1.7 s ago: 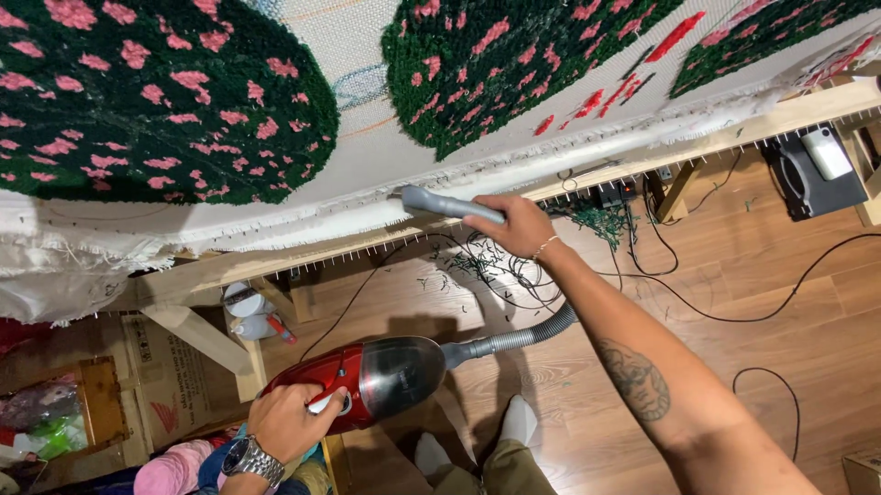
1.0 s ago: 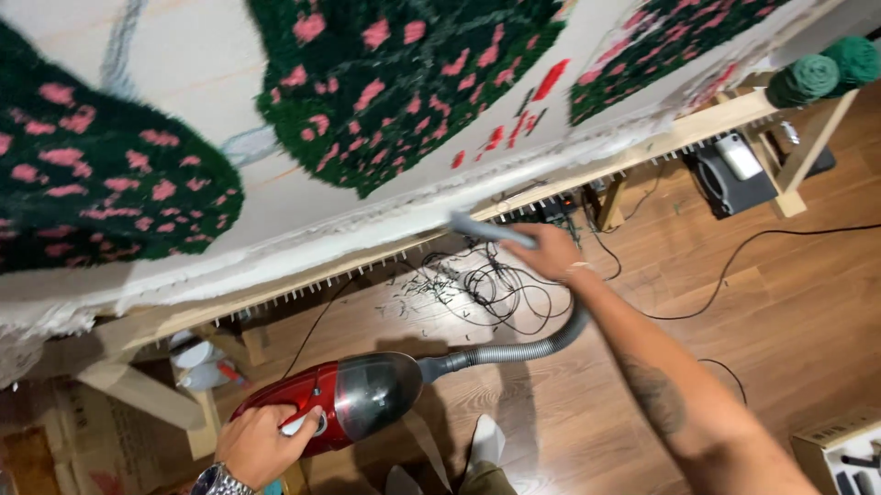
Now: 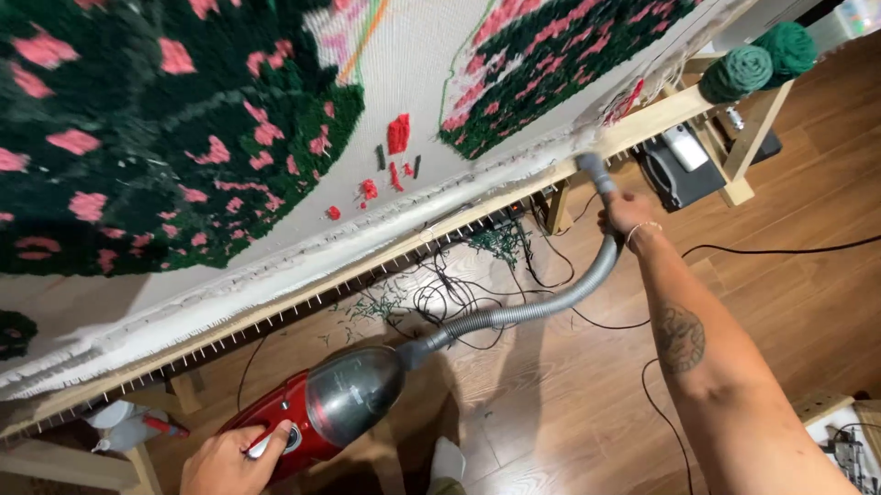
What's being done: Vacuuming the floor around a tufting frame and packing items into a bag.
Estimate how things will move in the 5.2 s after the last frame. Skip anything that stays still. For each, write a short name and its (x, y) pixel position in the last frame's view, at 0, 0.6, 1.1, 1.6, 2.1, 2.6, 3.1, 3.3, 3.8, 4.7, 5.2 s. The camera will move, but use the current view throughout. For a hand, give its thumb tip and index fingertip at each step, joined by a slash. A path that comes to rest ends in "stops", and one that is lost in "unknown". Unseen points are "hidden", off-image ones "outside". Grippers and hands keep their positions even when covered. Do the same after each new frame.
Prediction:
red handheld vacuum cleaner with grey hose: (317, 408) (330, 387) (356, 384) (350, 404) (324, 392) (300, 398) (277, 417) (282, 428) (293, 419) (289, 430) (310, 445)
left hand: (286, 427)/(276, 449) (317, 399)/(293, 423) (361, 388)/(334, 380) (346, 411)/(321, 401) (322, 390)/(296, 396) (284, 401)/(266, 408) (251, 417)/(236, 427) (250, 427)/(238, 445) (263, 418)/(252, 432) (256, 429)/(247, 452) (274, 442)/(267, 460)
right hand: (610, 190)/(607, 200) (610, 320)/(597, 331) (542, 432)/(532, 448) (498, 373)/(499, 377) (486, 360)/(490, 362) (426, 333)/(432, 332) (394, 297)/(404, 300) (423, 293)/(436, 298) (445, 323)/(455, 325) (385, 300)/(391, 298) (456, 323)/(469, 327)

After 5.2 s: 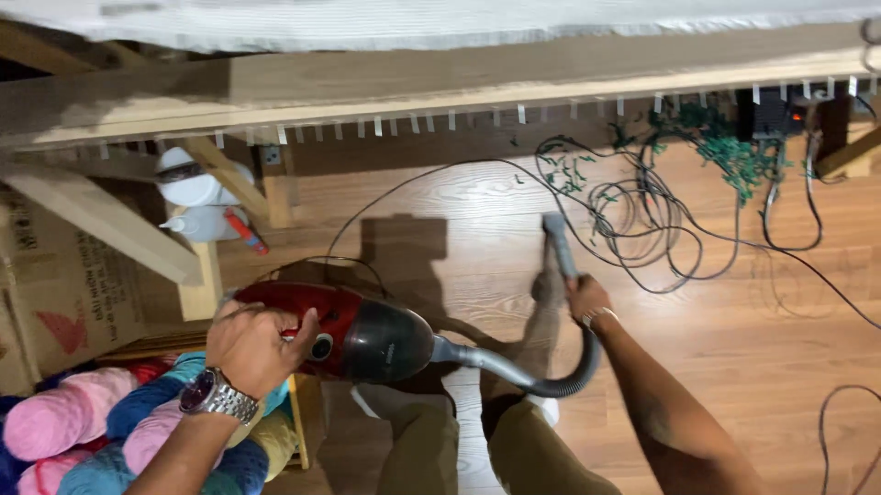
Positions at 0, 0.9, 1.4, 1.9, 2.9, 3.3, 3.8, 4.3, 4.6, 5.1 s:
red handheld vacuum cleaner with grey hose: (347, 336) (446, 327) (423, 302) (403, 254) (372, 269) (361, 263) (408, 238) (415, 231) (412, 210) (388, 211)
left hand: (314, 316)/(296, 334) (449, 312)/(421, 320) (410, 280)/(387, 290) (375, 231)/(356, 244) (320, 242)/(305, 260) (301, 235)/(289, 258) (358, 207)/(346, 224) (353, 183)/(348, 202) (352, 162)/(348, 188) (325, 156)/(316, 188)
right hand: (567, 276)/(577, 288) (613, 299)/(615, 304) (624, 259)/(627, 269) (569, 175)/(577, 180) (516, 171)/(527, 161) (518, 161)/(530, 150) (561, 124)/(573, 117) (592, 118)/(607, 122) (556, 104)/(562, 101) (487, 100)/(491, 96)

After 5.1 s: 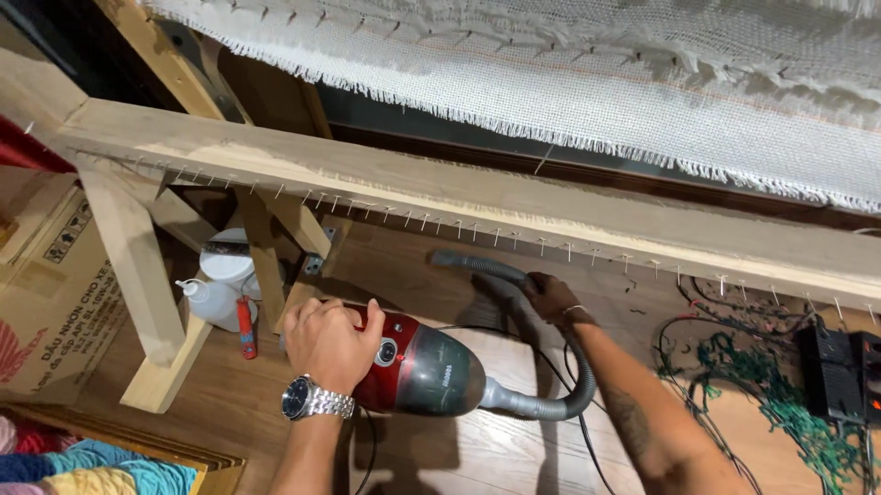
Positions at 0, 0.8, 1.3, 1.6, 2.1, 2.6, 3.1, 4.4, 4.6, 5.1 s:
red handheld vacuum cleaner with grey hose: (406, 366) (366, 350) (473, 351) (493, 355) (501, 373) (554, 396) (577, 413) (557, 397) (565, 403) (572, 411)
left hand: (372, 304)/(352, 330) (331, 286)/(312, 305) (481, 287)/(453, 305) (517, 290)/(490, 305) (533, 300)/(501, 310) (584, 339)/(552, 347) (615, 354)/(579, 361) (575, 345)/(546, 341) (593, 351)/(559, 351) (594, 357)/(566, 354)
right hand: (521, 283)/(524, 280) (524, 274)/(523, 271) (663, 338)/(665, 335) (675, 358)/(690, 379) (603, 351)/(619, 364) (753, 416)/(760, 414) (738, 411)/(752, 412) (804, 484)/(805, 467) outside/(806, 487) outside

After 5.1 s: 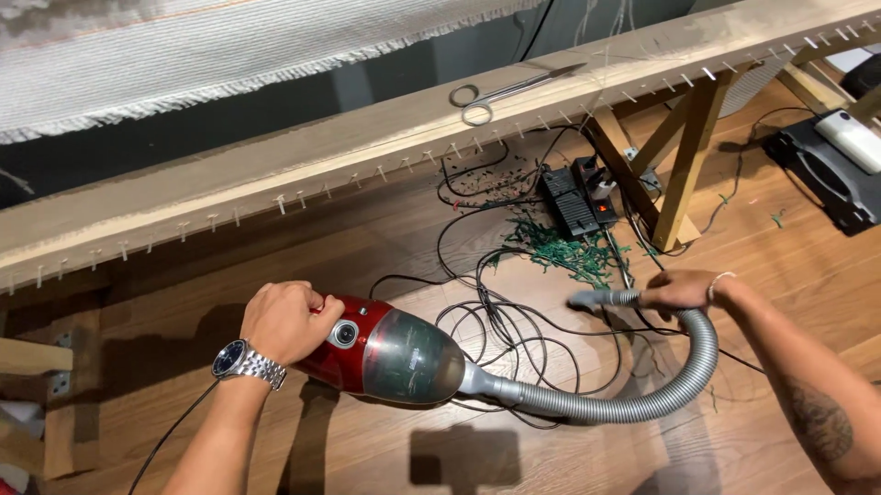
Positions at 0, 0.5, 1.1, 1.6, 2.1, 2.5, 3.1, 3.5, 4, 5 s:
left hand: (334, 302)/(318, 311) (340, 297)/(319, 319) (340, 300)/(321, 322) (342, 300)/(322, 326) (339, 301)/(321, 320) (329, 303)/(311, 330) (350, 294)/(331, 313) (358, 288)/(341, 309) (355, 287)/(339, 298) (380, 293)/(358, 311)
right hand: (632, 299)/(643, 308) (544, 297)/(551, 290) (601, 270)/(620, 266) (547, 286)/(550, 273) (558, 280)/(573, 268) (551, 284)/(561, 259) (551, 299)/(561, 286) (610, 312)/(618, 323) (625, 325)/(633, 338) (663, 462)/(665, 473)

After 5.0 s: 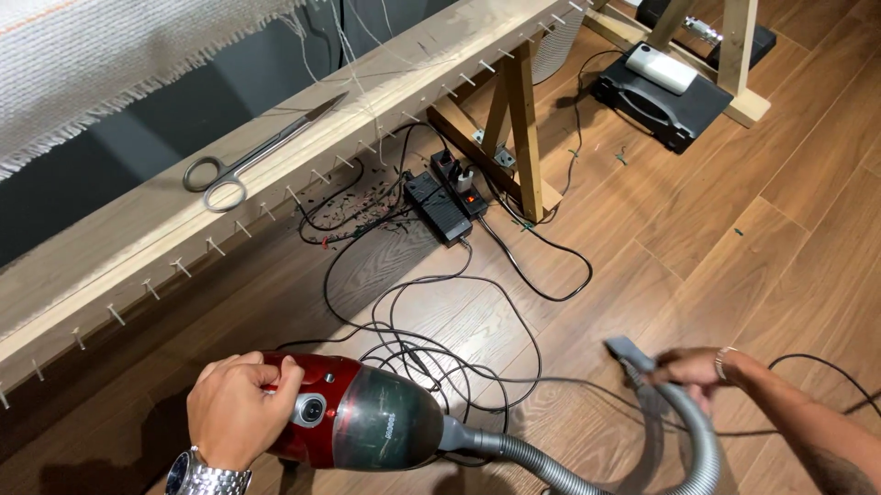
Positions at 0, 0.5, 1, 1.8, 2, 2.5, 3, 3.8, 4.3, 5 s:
red handheld vacuum cleaner with grey hose: (340, 414) (348, 405) (336, 405) (344, 396) (335, 394) (331, 401) (328, 400) (318, 404) (314, 404) (293, 403)
left hand: (293, 361)/(280, 388) (295, 361)/(285, 385) (282, 365)/(271, 382) (284, 360)/(278, 386) (274, 361)/(268, 382) (264, 371)/(262, 404) (254, 373)/(255, 400) (241, 383)/(242, 415) (236, 384)/(238, 409) (209, 387)/(206, 420)
right hand: (645, 380)/(653, 387) (581, 262)/(582, 283) (523, 215)/(526, 240) (464, 205)/(472, 219) (453, 211)/(468, 228) (429, 224)/(439, 242) (413, 189)/(422, 194) (374, 208)/(387, 208) (387, 204)/(398, 203) (402, 211)/(411, 209)

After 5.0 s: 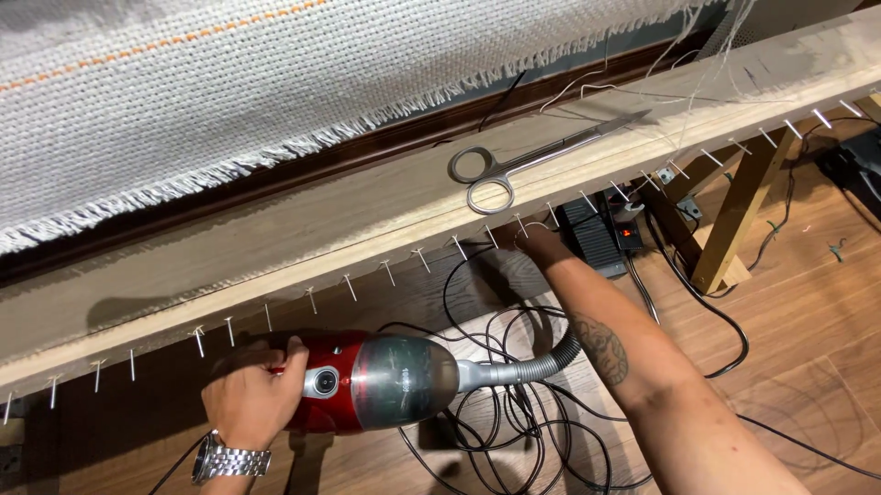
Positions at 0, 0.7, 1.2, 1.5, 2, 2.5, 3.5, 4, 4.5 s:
red handheld vacuum cleaner with grey hose: (355, 381) (332, 396) (338, 395) (337, 400) (336, 394) (297, 384) (314, 401) (337, 397) (343, 400)
left hand: (299, 341)/(281, 371) (270, 357)/(261, 379) (276, 354)/(266, 376) (278, 352)/(267, 377) (273, 352)/(258, 370) (216, 361)/(206, 383) (241, 364)/(225, 390) (268, 355)/(258, 381) (272, 353)/(257, 378)
right hand: (517, 226)/(523, 227) (519, 218)/(525, 218) (528, 216)/(533, 210) (555, 244)/(550, 228) (530, 189)/(537, 178) (546, 189)/(552, 200) (597, 227)/(586, 233) (600, 217)/(590, 214) (633, 290)/(622, 302)

